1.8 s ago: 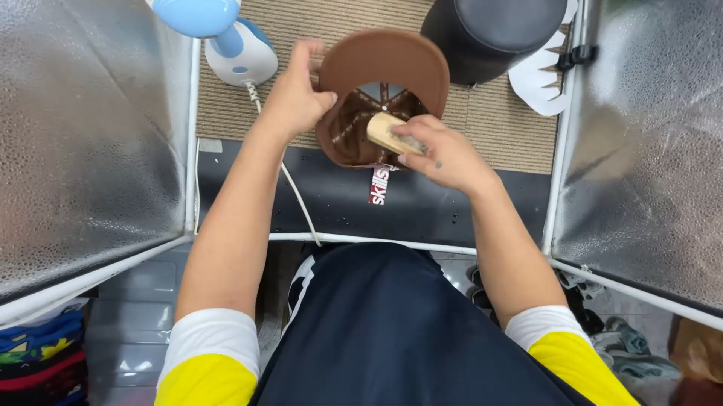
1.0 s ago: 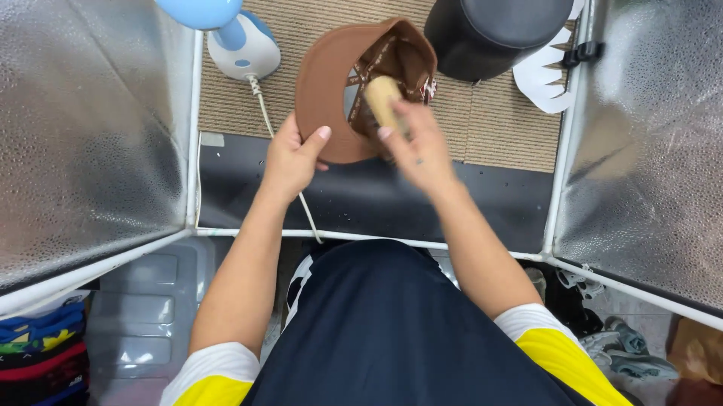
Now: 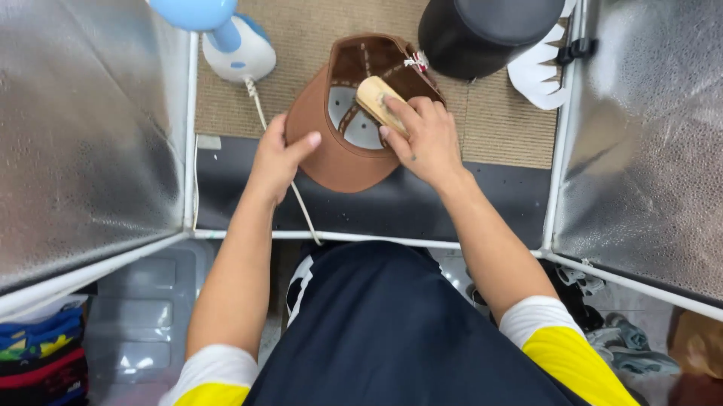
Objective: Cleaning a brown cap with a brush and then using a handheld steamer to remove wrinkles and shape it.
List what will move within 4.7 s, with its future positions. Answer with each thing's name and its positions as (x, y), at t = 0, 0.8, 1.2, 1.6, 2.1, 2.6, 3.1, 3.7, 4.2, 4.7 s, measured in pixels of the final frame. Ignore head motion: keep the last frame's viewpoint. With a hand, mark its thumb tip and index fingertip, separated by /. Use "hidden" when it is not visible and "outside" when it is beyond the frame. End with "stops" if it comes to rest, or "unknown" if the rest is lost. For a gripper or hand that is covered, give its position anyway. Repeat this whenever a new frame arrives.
brown baseball cap: (359, 111) (389, 117) (378, 111) (371, 132) (399, 126) (392, 98) (389, 78) (376, 82) (365, 88) (373, 151)
wooden bristle brush: (383, 105) (363, 144) (362, 132) (372, 143) (393, 122) (416, 100) (361, 123) (371, 134) (438, 93) (383, 93)
left hand: (323, 135)/(306, 115) (354, 157)/(345, 143) (346, 151)/(340, 140) (344, 114)/(348, 93) (376, 180)/(364, 151) (366, 93)/(361, 73) (377, 54)/(375, 38) (369, 53)/(366, 31) (323, 75)/(318, 56) (338, 165)/(331, 141)
right hand: (385, 132)/(389, 103) (363, 141)/(368, 126) (359, 140)/(366, 129) (376, 164)/(376, 135) (417, 127)/(424, 115) (407, 119)/(425, 92) (373, 145)/(366, 101) (386, 153)/(370, 126) (439, 115)/(456, 74) (382, 122)/(390, 90)

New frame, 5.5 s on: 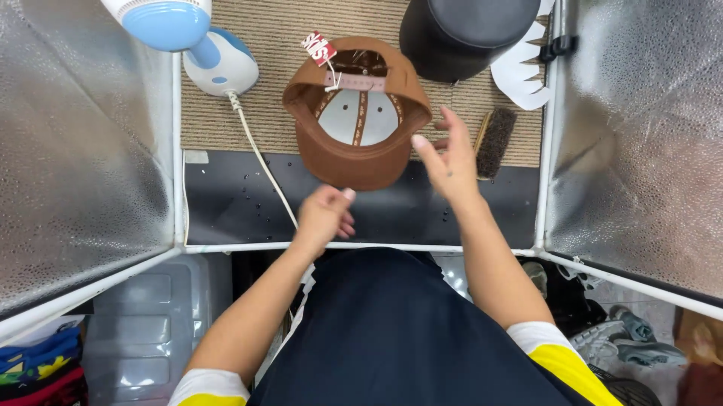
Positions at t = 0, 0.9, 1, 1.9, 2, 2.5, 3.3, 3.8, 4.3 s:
brown baseball cap: (357, 113) (379, 112) (378, 112) (372, 103) (372, 103) (380, 113) (374, 106) (366, 115) (370, 117)
white notched cap insert: (520, 70) (519, 67) (521, 68) (364, 144) (356, 143) (385, 123) (387, 114) (385, 119) (387, 120)
left hand: (350, 191)/(348, 202) (327, 114)/(323, 84) (331, 117)/(326, 87) (251, 135)/(293, 115) (295, 151)/(287, 116) (368, 119)/(357, 97) (333, 102)/(338, 103) (326, 101)/(331, 101) (325, 101)/(331, 95)
right hand: (417, 137)/(443, 107) (526, 96)/(525, 104) (534, 97)/(541, 91) (441, 151)/(435, 139) (418, 140)/(413, 134) (414, 120)/(419, 99) (338, 155)/(362, 144) (338, 164)/(342, 152) (333, 153)/(327, 144)

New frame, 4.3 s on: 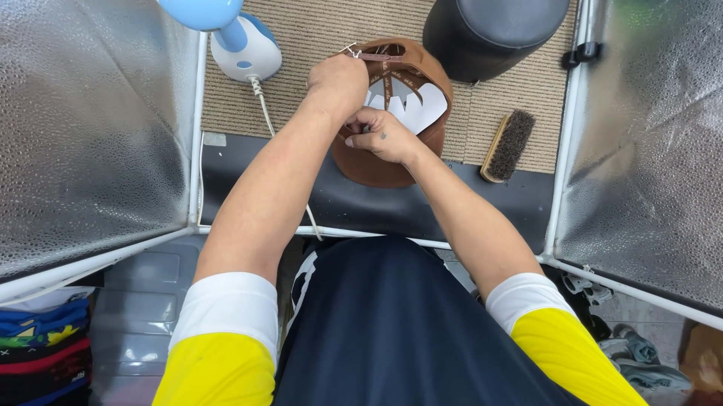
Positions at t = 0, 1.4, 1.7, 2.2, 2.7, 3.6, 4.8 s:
brown baseball cap: (386, 109) (408, 104) (412, 106) (405, 105) (408, 108) (402, 103) (388, 111)
white notched cap insert: (404, 113) (422, 103) (431, 106) (425, 104) (429, 110) (416, 116) (387, 126)
left hand: (343, 91)/(349, 86) (405, 117)/(405, 118) (401, 120)/(407, 118) (414, 102)/(424, 97) (429, 102)/(421, 63) (419, 107)/(431, 72) (379, 156)/(358, 113)
right hand: (348, 143)/(342, 134) (407, 158)/(417, 148) (401, 160)/(413, 150) (412, 145)/(417, 134) (423, 138)/(425, 144) (452, 103)/(445, 107) (403, 164)/(394, 112)

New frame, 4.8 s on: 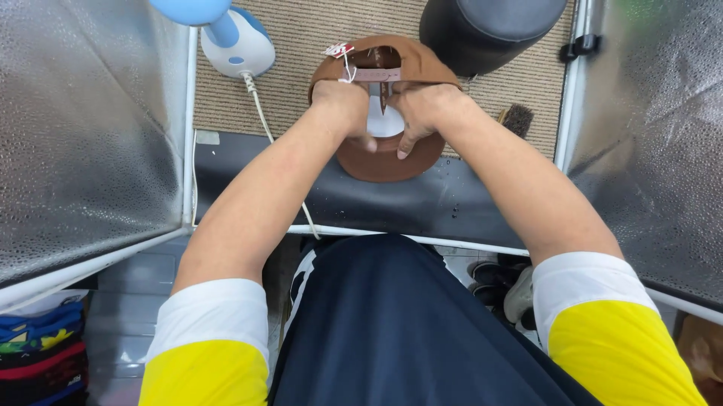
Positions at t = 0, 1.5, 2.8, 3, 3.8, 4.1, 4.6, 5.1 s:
brown baseball cap: (385, 106) (406, 136) (408, 85) (406, 94) (410, 83) (413, 79) (415, 81) (412, 88)
white notched cap insert: (384, 122) (410, 141) hidden hidden hidden hidden hidden hidden
black cylindrical hat form: (490, 27) (490, 27) (448, 22) (441, 21) hidden hidden hidden hidden
left hand: (376, 153)/(354, 108) (370, 117)/(360, 74) (373, 18)/(363, 42) (366, 32)/(361, 53) (361, 18)/(360, 27) (355, 14)/(350, 36) (350, 117)/(351, 122) (354, 131)/(355, 134)
right hand: (401, 160)/(392, 107) (414, 123)/(407, 110) outside/(463, 11) (457, 36)/(457, 20) (448, 4)/(448, 11) outside outside/(441, 0) outside

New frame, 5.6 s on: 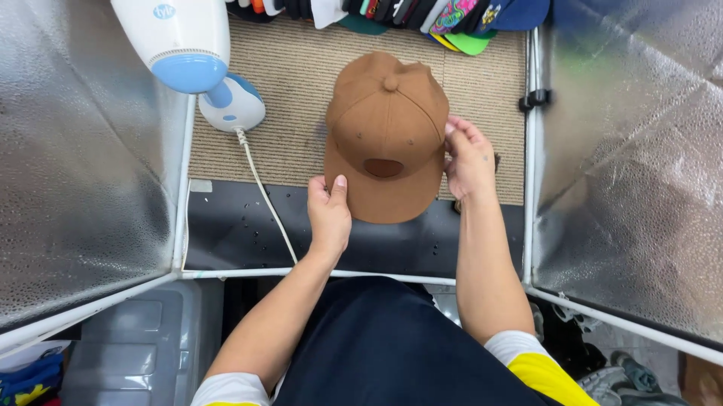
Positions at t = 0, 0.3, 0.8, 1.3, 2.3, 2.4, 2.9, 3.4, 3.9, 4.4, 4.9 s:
wooden bristle brush: (474, 184) (474, 184) (474, 184) (474, 184) (474, 184) (474, 184) (474, 184) (474, 182) (474, 181) (482, 86) (442, 54)
left hand: (338, 178)/(337, 182) (339, 180)/(338, 185) (318, 142)/(303, 130) (373, 64)/(375, 69) (357, 79)/(350, 87) (349, 57)/(344, 63) (321, 127)/(326, 144) (385, 142)/(353, 104) (387, 185)/(326, 151) (364, 175)/(331, 148) (393, 175)/(391, 152)
right hand: (445, 128)/(447, 118) (440, 131)/(445, 115) (450, 109)/(445, 105) (416, 69)/(416, 74) (403, 71)/(398, 74) (417, 52)/(423, 68) (428, 114)/(423, 113) (424, 65)/(417, 66) (468, 161)/(492, 143) (486, 132)/(510, 142) (427, 96)/(446, 62)

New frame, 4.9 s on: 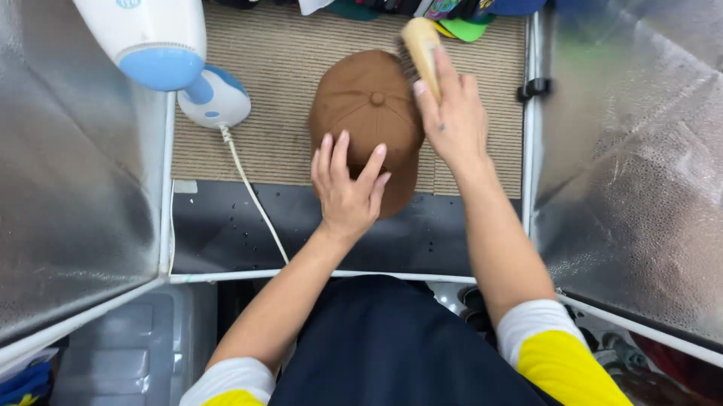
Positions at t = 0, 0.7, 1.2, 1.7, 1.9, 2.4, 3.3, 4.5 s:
wooden bristle brush: (421, 61) (417, 41) (450, 21) (389, 55) (436, 117) (430, 48) (437, 101) (448, 126)
left hand: (384, 172)/(382, 148) (385, 205)/(387, 198) (369, 213)/(356, 235) (397, 155)/(381, 132) (396, 158)/(380, 134) (396, 156)/(377, 132) (396, 159)/(378, 131) (354, 159)/(349, 126)
right hand: (420, 87)/(440, 48) (421, 58)/(437, 22) (445, 64)/(463, 12) (402, 75)/(405, 43) (430, 96)/(424, 116) (436, 68)/(448, 36) (437, 89)/(437, 82) (444, 135)/(466, 104)

